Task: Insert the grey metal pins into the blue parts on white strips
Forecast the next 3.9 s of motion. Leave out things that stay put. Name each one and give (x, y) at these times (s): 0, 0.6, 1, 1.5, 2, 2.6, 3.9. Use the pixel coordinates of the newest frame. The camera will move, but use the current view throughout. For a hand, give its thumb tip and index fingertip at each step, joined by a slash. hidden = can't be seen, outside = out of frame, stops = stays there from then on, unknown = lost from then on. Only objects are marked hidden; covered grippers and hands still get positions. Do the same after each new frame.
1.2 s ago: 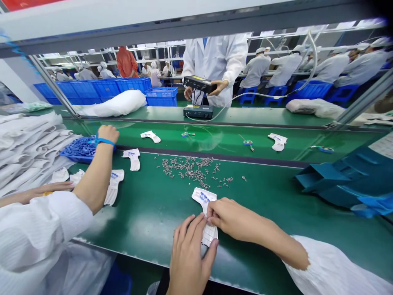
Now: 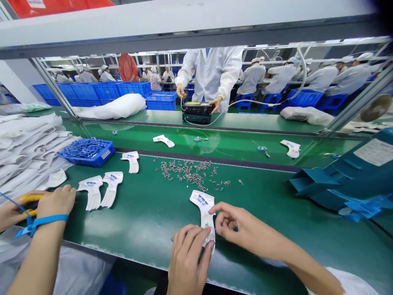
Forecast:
white strip with blue parts: (206, 210) (206, 210) (206, 210) (206, 210) (206, 207) (223, 163) (248, 140)
left hand: (206, 242)/(212, 232) (204, 239)/(208, 239) (209, 244)/(207, 223) (209, 244)/(208, 223) (207, 241)/(205, 221) (167, 166)/(166, 162) (204, 234)/(207, 225)
right hand: (218, 227)/(208, 215) (208, 231)/(209, 242) (214, 223)/(217, 232) (214, 224)/(214, 224) (206, 222)/(212, 223) (223, 166)/(226, 169) (225, 187)/(217, 184)

